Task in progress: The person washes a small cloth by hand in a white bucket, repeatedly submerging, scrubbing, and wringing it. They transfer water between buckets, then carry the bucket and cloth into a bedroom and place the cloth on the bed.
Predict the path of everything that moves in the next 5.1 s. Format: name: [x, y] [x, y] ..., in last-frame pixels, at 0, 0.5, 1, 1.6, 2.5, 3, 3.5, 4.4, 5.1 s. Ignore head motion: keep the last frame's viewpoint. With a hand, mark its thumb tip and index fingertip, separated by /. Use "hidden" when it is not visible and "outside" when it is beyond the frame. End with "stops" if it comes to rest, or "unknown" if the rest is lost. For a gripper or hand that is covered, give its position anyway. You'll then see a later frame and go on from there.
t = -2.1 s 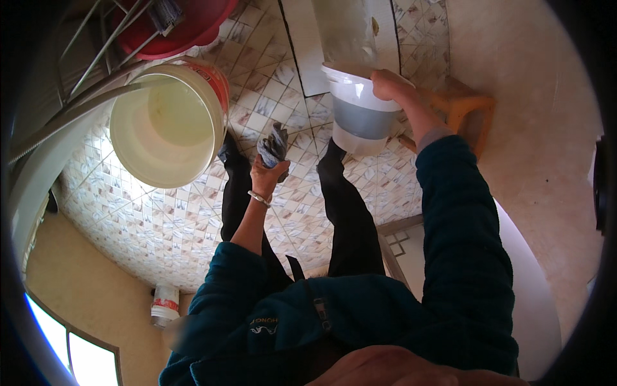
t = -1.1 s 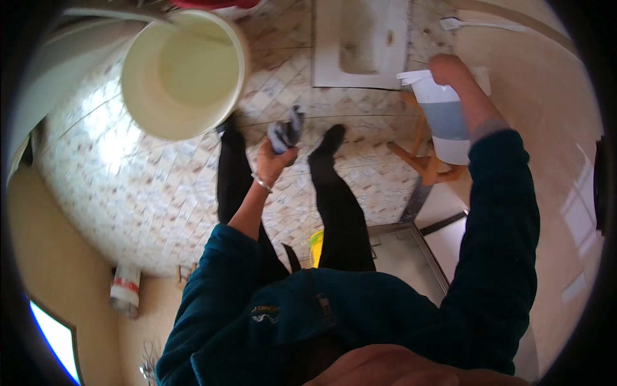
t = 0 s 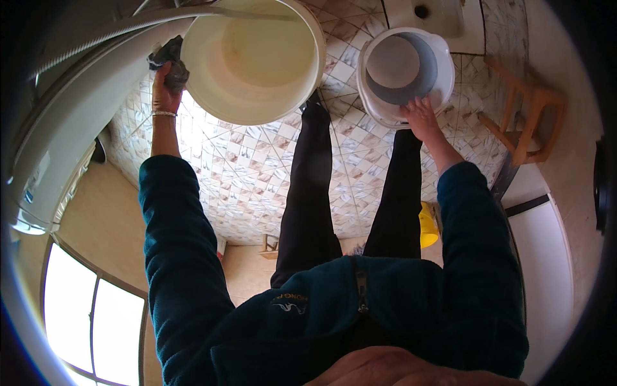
white and grey collapsible bucket: [405, 75] [396, 62] [402, 64] [414, 66] [424, 97] [437, 112] [452, 120] [471, 124] [475, 125]
large white bucket with red label: [254, 58] [260, 64] [258, 69] [271, 69] [375, 69] [420, 86] [466, 104] [498, 115] [498, 113]
small blue-grey cloth: [170, 62] [175, 80] [176, 86] [187, 70] [334, 81] [394, 94] [456, 120] [500, 134] [507, 136]
left hand: [165, 65]/[173, 54] [160, 82]/[172, 66] [161, 91]/[174, 76] [178, 66]/[188, 53] [349, 87]/[336, 67] [411, 105]/[396, 84] [467, 136]/[451, 109] [505, 151]/[493, 127] [511, 154]/[502, 131]
right hand: [409, 116]/[403, 107] [392, 118]/[394, 105] [405, 109]/[400, 113] [449, 79]/[455, 77] [434, 63]/[431, 56] [437, 70]/[439, 61] [450, 79]/[451, 63] [469, 90]/[468, 78] [473, 92]/[471, 79]

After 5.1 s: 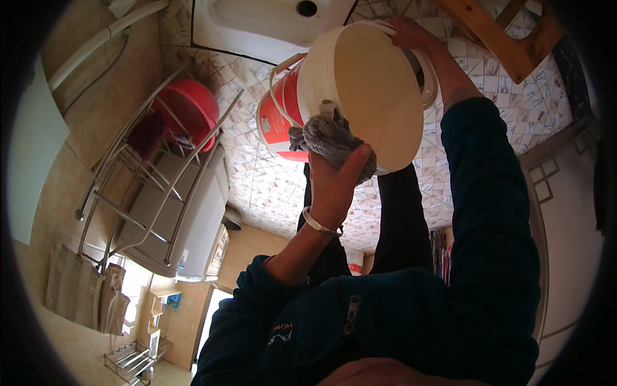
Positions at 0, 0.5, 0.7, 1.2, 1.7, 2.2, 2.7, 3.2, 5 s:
white and grey collapsible bucket: [422, 77] [428, 77] [430, 76] [431, 75] [427, 78] [401, 66] [417, 65] [391, 78] [391, 78]
large white bucket with red label: [342, 99] [349, 98] [354, 95] [355, 93] [339, 106] [284, 127] [261, 150] [253, 160] [238, 162]
small blue-grey cloth: [333, 142] [343, 139] [347, 139] [352, 137] [315, 152] [242, 174] [224, 184] [237, 183] [273, 213]
left hand: [366, 149]/[344, 126] [378, 147]/[357, 127] [385, 149]/[363, 128] [389, 147]/[363, 124] [345, 164]/[326, 140] [250, 181]/[245, 163] [232, 190]/[226, 174] [243, 184]/[239, 175] [283, 226]/[281, 212]
right hand: [393, 40]/[379, 29] [396, 39]/[383, 28] [398, 40]/[384, 30] [399, 39]/[383, 25] [402, 48]/[389, 31] [442, 63]/[440, 42] [456, 79]/[460, 70] [329, 130]/[335, 120] [291, 185]/[295, 168]

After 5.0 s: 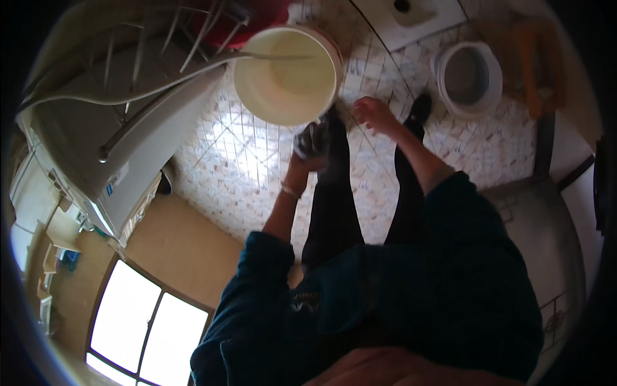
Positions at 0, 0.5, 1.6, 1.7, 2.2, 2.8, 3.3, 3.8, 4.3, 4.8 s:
white and grey collapsible bucket: [467, 79] [467, 79] [466, 79] [472, 79] [499, 160] [542, 234] [582, 231] hidden hidden hidden
small blue-grey cloth: [311, 141] [378, 126] [409, 123] [391, 111] [265, 116] [465, 92] [562, 110] [586, 113] hidden hidden
left hand: [322, 161]/[319, 145] [365, 132]/[367, 121] [392, 136]/[390, 115] [369, 128]/[364, 110] [271, 120]/[259, 111] [451, 99]/[441, 81] [557, 115]/[552, 99] [578, 146]/[574, 134] unknown
right hand: [353, 116]/[353, 105] [408, 142]/[397, 145] [468, 110]/[464, 108] [476, 105]/[473, 102] [510, 162]/[506, 170] [548, 242]/[545, 246] [585, 240]/[583, 243] unknown

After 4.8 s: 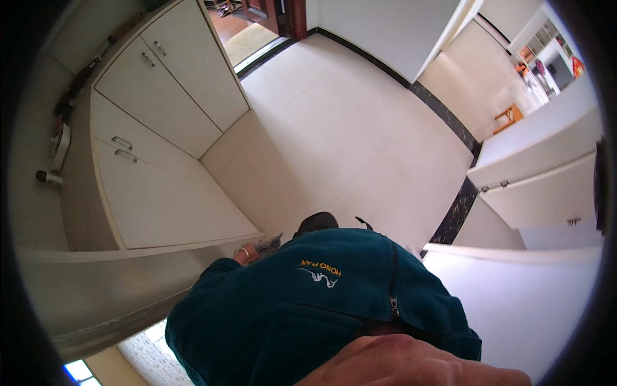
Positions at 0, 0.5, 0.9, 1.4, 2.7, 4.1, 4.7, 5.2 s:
white and grey collapsible bucket: hidden hidden hidden [493, 114] [453, 24] [419, 2] outside outside
small blue-grey cloth: [269, 244] [348, 157] [396, 100] [401, 99] hidden [420, 6] [414, 17] [394, 3]
cream door with metal handle: hidden hidden hidden hidden outside outside [436, 20] [436, 20]
left hand: [256, 257]/[253, 254] [323, 163]/[322, 161] [383, 102]/[379, 103] [404, 91]/[398, 93] [431, 41]/[428, 41] [421, 6]/[418, 5] [411, 15]/[411, 18] [396, 2]/[397, 5]
right hand: [409, 243]/[405, 249] [454, 177]/[453, 183] [476, 148]/[476, 153] [500, 119]/[501, 123] [451, 22]/[452, 23] outside outside outside

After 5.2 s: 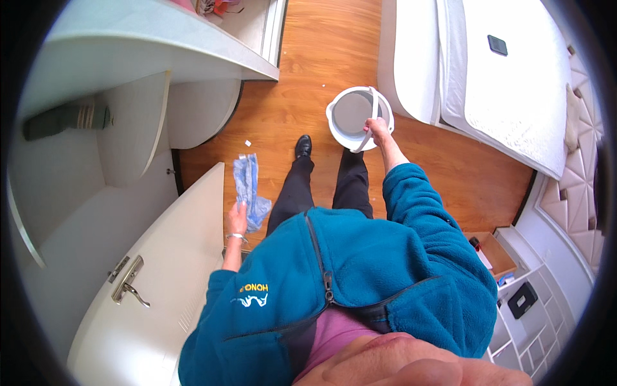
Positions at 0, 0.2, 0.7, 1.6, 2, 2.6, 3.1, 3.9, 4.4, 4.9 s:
white and grey collapsible bucket: [360, 118] [359, 97] [361, 89] [365, 18] outside hidden hidden hidden hidden hidden
small blue-grey cloth: [250, 191] [275, 200] [305, 177] hidden hidden hidden hidden hidden hidden hidden
left hand: [243, 201]/[243, 201] [261, 206]/[262, 205] [296, 187]/[296, 186] [264, 134]/[261, 140] outside outside unknown
right hand: [366, 120]/[366, 120] [363, 102]/[363, 101] [351, 104]/[355, 98] [368, 3]/[372, 7] outside unknown

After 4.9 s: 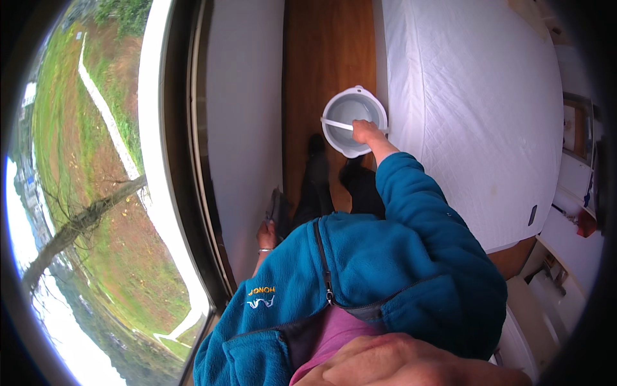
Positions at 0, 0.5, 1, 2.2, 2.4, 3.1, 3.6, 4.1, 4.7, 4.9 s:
white and grey collapsible bucket: [354, 122] [352, 91] stops
small blue-grey cloth: [278, 211] [292, 191] [322, 143] [429, 221] [437, 245] [420, 259] [436, 282] [417, 274] [399, 267] [407, 265]
left hand: [271, 220]/[268, 221] [281, 196]/[280, 197] [311, 154]/[306, 159] [428, 188]/[428, 192] [449, 216]/[448, 219] [437, 266]/[434, 249] [439, 247]/[441, 248] [422, 234]/[424, 227] [399, 240]/[404, 233] [388, 233]/[401, 225]
right hand: [358, 131]/[356, 128] [351, 112]/[349, 108] [342, 162]/[340, 161] [428, 224]/[431, 213] [450, 258]/[447, 246] [427, 256]/[427, 248] [450, 300]/[451, 292] [434, 298]/[436, 291] [414, 288]/[417, 286] [431, 288]/[429, 287]

